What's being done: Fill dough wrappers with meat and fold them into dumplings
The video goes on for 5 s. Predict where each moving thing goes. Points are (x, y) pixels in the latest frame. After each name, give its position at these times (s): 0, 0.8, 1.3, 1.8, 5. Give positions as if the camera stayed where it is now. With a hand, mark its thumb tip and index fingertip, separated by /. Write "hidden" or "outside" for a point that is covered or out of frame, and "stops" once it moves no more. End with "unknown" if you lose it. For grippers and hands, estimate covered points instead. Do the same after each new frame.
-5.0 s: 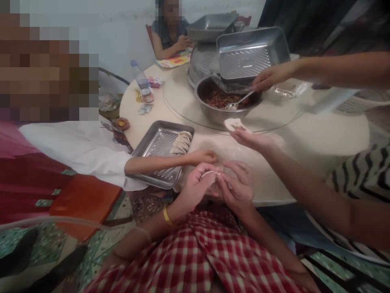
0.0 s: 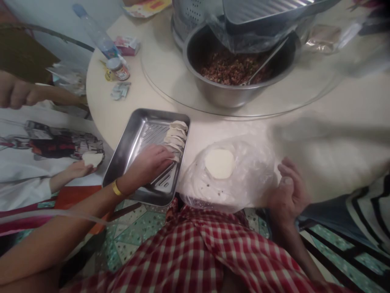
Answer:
left hand: (171, 159)/(173, 158) (167, 163)/(161, 162) (164, 158)/(161, 157) (176, 161)/(175, 161) (167, 205)/(170, 203)

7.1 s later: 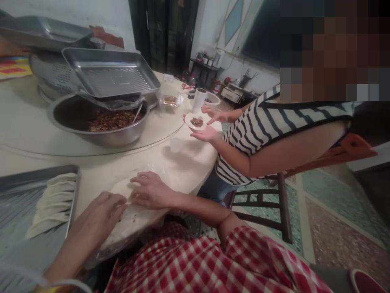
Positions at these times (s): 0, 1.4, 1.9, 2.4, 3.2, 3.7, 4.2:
round dough wrapper: (125, 190) (126, 195) (117, 198) (105, 202) (94, 220) (100, 220) (99, 227)
left hand: (123, 203)/(125, 205) (125, 205)/(132, 201) (96, 188)/(117, 178) (69, 196)/(108, 175) (61, 211)/(104, 187) (74, 211)/(103, 191) (74, 217)/(105, 196)
right hand: (131, 203)/(132, 198) (128, 182)/(128, 184) (115, 187)/(117, 189) (149, 190)/(140, 192) (151, 162)/(143, 160) (149, 152)/(143, 150) (149, 151)/(143, 150)

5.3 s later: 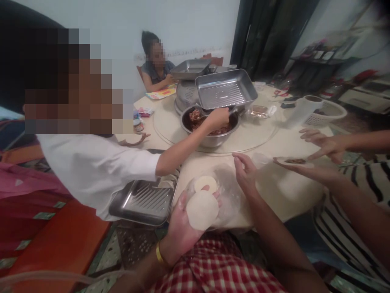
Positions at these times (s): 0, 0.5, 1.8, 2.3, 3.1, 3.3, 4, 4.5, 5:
round dough wrapper: (202, 210) (201, 212) (199, 215) (197, 216) (166, 230) (152, 233) (130, 238) (134, 235) (123, 229)
metal spoon: (216, 115) (216, 115) (216, 115) (216, 115) (216, 115) (81, 169) (85, 170) (126, 134) (141, 125)
left hand: (186, 190)/(209, 188) (185, 192)/(207, 190) (183, 193)/(205, 191) (180, 194)/(204, 193) (151, 208)/(171, 202) (137, 214)/(154, 206) (117, 221)/(133, 210) (122, 218)/(137, 207) (113, 215)/(127, 204)
right hand: (237, 159)/(232, 156) (236, 159)/(232, 156) (234, 161)/(231, 158) (234, 162)/(230, 159) (112, 163)/(112, 165) (74, 169)/(82, 170) (69, 173)/(76, 173) (93, 140)/(97, 143) (104, 134)/(111, 137)

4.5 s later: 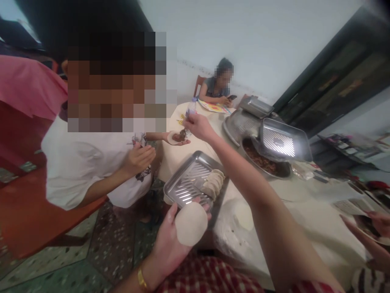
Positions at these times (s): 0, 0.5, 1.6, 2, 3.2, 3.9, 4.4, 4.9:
round dough wrapper: (191, 224) (189, 214) (173, 168) (172, 169) (175, 159) (171, 154) (171, 167) (174, 162)
metal spoon: (186, 127) (203, 126) (198, 136) (191, 141) (198, 132) (195, 129) (196, 131) (194, 134)
left hand: (180, 201)/(199, 200) (179, 195)/(196, 193) (164, 157)/(178, 155) (162, 157)/(175, 155) (167, 146)/(179, 142) (161, 142)/(173, 137) (164, 155)/(176, 152) (169, 150)/(176, 146)
right hand: (184, 123)/(183, 127) (199, 125)/(197, 129) (194, 134)/(193, 139) (193, 136)/(191, 139) (198, 125)/(196, 132) (202, 119)/(199, 126) (199, 125)/(195, 129) (194, 129)/(191, 136)

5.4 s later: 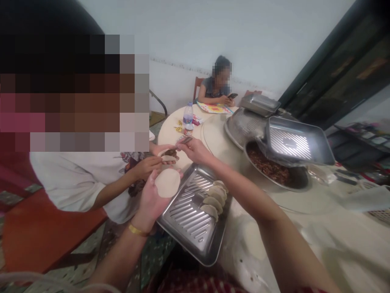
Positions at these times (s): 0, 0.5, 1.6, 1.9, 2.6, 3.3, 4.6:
round dough wrapper: (168, 182) (170, 185) (243, 225) (239, 222) (257, 209) (260, 223) (260, 220)
metal spoon: (182, 144) (198, 139) (291, 175) (290, 174) (313, 169) (300, 219) (292, 224)
portion of meat filling: hidden hidden hidden hidden (292, 163) (265, 217) (260, 215)
left hand: (159, 171)/(172, 165) (162, 172)/(174, 167) (236, 205)/(248, 199) (234, 203)/(240, 197) (255, 190)/(263, 193) (246, 196)/(270, 203) (264, 212)/(268, 197)
right hand: (177, 143)/(177, 149) (205, 131)/(204, 136) (295, 176)/(291, 179) (290, 171)/(286, 177) (329, 162)/(322, 167) (330, 227)/(298, 217) (317, 242)/(300, 230)

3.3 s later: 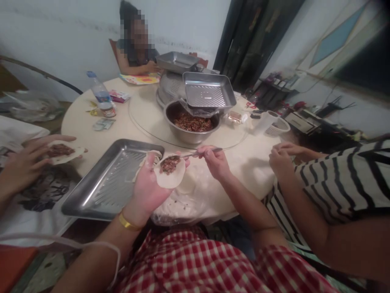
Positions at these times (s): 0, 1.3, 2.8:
metal spoon: (193, 155) (186, 161) (184, 106)
left hand: (154, 155)/(176, 152) (171, 162)/(174, 148) (156, 158)/(166, 148)
right hand: (206, 150)/(196, 154) (201, 165)/(193, 162) (185, 110)/(183, 116)

